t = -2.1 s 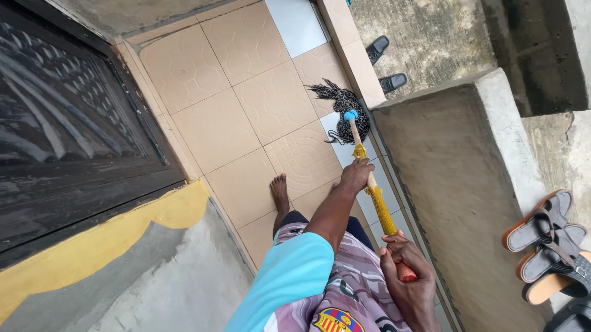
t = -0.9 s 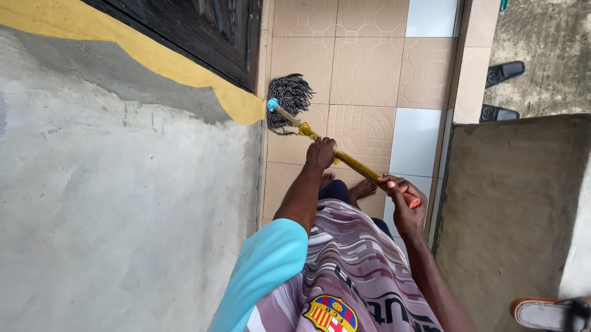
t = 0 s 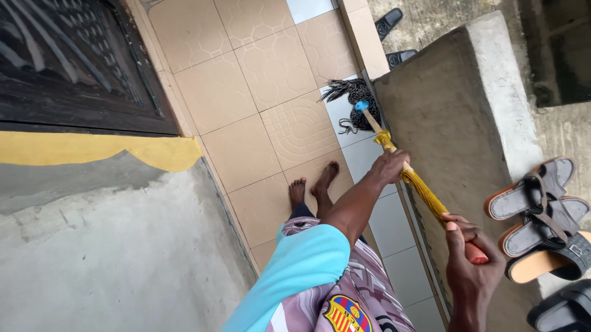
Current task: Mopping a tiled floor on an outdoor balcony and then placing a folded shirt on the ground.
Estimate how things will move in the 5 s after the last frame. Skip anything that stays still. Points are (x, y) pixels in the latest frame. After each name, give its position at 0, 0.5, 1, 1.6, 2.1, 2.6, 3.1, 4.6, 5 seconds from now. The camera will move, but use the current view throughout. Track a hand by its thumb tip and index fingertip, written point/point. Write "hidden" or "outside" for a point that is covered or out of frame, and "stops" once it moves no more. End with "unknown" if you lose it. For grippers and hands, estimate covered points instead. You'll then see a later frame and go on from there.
string mop with yellow-wrapped wooden handle: (384, 140) (339, 157) (237, 198) (296, 189) (440, 187) (409, 200) (280, 243) (421, 230) (357, 253)
left hand: (404, 174)/(406, 162) (380, 176)/(378, 169) (281, 196)/(280, 189) (327, 197)/(328, 193) (454, 205)/(442, 201) (424, 207)/(423, 203) (315, 232)/(311, 224) (452, 236)/(452, 230) (394, 247)/(392, 240)
right hand: (455, 226)/(450, 239) (456, 222)/(455, 244) (341, 218)/(351, 230) (428, 237)/(429, 251) (558, 285)/(548, 299) (562, 275)/(560, 294) (392, 268)/(401, 277) outside (524, 299)/(530, 314)

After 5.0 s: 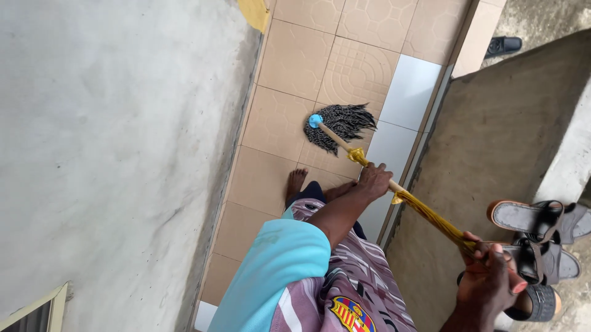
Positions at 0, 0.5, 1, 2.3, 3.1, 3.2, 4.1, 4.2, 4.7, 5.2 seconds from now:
string mop with yellow-wrapped wooden handle: (357, 156) (276, 132) (308, 155) (360, 207) (249, 188) (246, 189) (388, 258) (407, 271) (417, 289) (307, 239)
left hand: (387, 184)/(388, 179) (314, 157)/(309, 148) (343, 183)/(342, 179) (400, 237)/(396, 228) (299, 196)/(295, 187) (299, 196)/(294, 187) (398, 270)/(398, 266) (407, 283)/(410, 278) (415, 301)/(418, 296) (331, 252)/(335, 244)
right hand: (494, 252)/(490, 267) (364, 200)/(361, 210) (406, 265)/(395, 269) (500, 312)/(492, 325) (333, 259)/(333, 267) (324, 263)/(324, 271) outside outside outside outside

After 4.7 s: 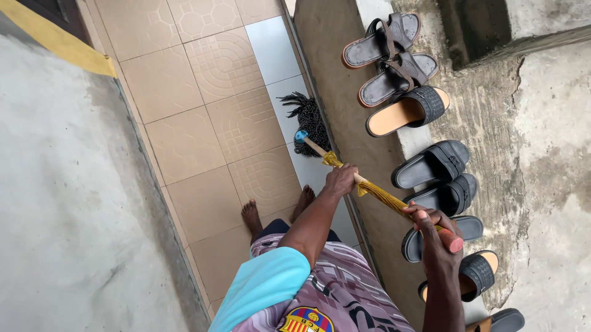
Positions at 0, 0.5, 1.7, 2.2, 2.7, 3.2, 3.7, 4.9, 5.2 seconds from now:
string mop with yellow-wrapped wooden handle: (331, 160) (224, 190) (273, 205) (331, 203) (257, 207) (173, 236) (230, 237) (301, 269) (224, 300)
left hand: (356, 181)/(356, 175) (267, 196)/(267, 187) (306, 218)/(306, 209) (359, 219)/(360, 214) (308, 216)/(306, 209) (224, 230)/(225, 224) (274, 230)/(274, 228) (341, 270)/(343, 263) (269, 286)/(264, 274)
right hand: (420, 214)/(419, 229) (318, 212)/(322, 226) (363, 276)/(361, 285) (401, 283)/(399, 295) (373, 247)/(375, 266) (258, 243)/(263, 253) (339, 275)/(337, 285) outside outside

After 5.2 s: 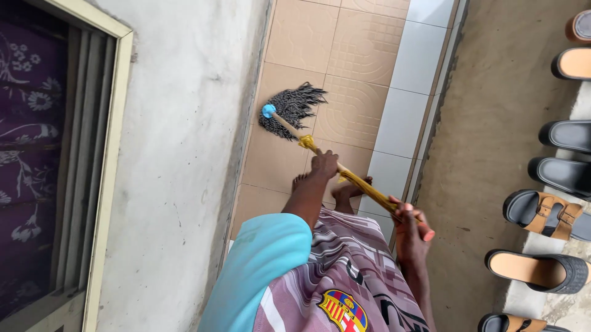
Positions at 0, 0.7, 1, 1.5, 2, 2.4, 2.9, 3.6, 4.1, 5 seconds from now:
string mop with yellow-wrapped wooden handle: (307, 142) (295, 147) (364, 168) (460, 210) (404, 192) (314, 171) (283, 163) (426, 235) (441, 251) (275, 218)
left hand: (335, 169)/(335, 158) (326, 169)/(327, 163) (382, 198)/(382, 189) (467, 243)/(465, 239) (441, 226)/(437, 221) (356, 195)/(357, 190) (321, 177)/(321, 176) (437, 263)/(437, 260) (453, 275)/(455, 273) (311, 230)/(312, 225)
right hand: (408, 210)/(406, 218) (386, 214)/(379, 220) (478, 265)/(467, 270) outside (541, 298)/(531, 311) (441, 242)/(435, 254) (386, 221)/(382, 228) outside outside (367, 298)/(365, 308)

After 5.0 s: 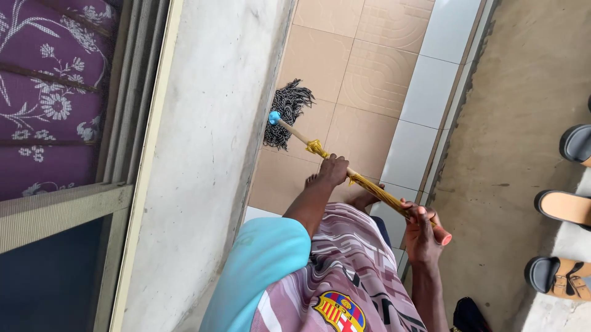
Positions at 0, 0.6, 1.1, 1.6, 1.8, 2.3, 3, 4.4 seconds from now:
string mop with yellow-wrapped wooden handle: (315, 148) (356, 175) (488, 243) (445, 230) (391, 210) (307, 188) (351, 221) (340, 244)
left hand: (346, 171)/(346, 167) (381, 197)/(378, 195) (480, 266)/(480, 266) (464, 264)/(464, 257) (420, 242)/(418, 235) (334, 206)/(334, 201) (366, 239)/(365, 236) (373, 264)/(371, 257)
right hand: (421, 210)/(419, 220) (477, 267)/(472, 279) outside outside (550, 325)/(523, 329) (401, 262)/(396, 271) outside outside

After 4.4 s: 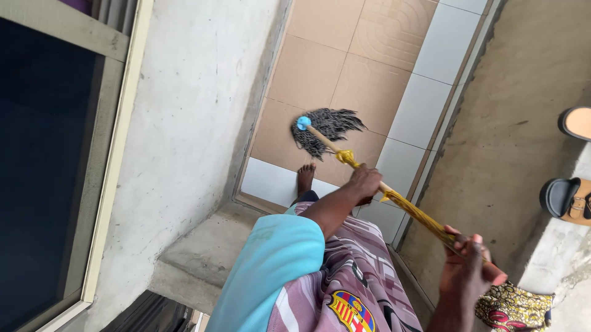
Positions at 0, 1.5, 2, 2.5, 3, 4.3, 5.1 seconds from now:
string mop with yellow-wrapped wooden handle: (346, 158) (443, 230) (434, 240) (308, 194) (308, 193) (367, 217) (289, 177)
left hand: (378, 188)/(377, 182) (445, 252)/(447, 248) (432, 263)/(433, 257) (336, 218)/(334, 207) (336, 207)/(333, 203) (392, 249)/(393, 242) (316, 189)/(317, 184)
right hand: (476, 241)/(464, 254) outside outside (410, 287)/(405, 295) (398, 278)/(394, 288) outside (384, 238)/(379, 246)

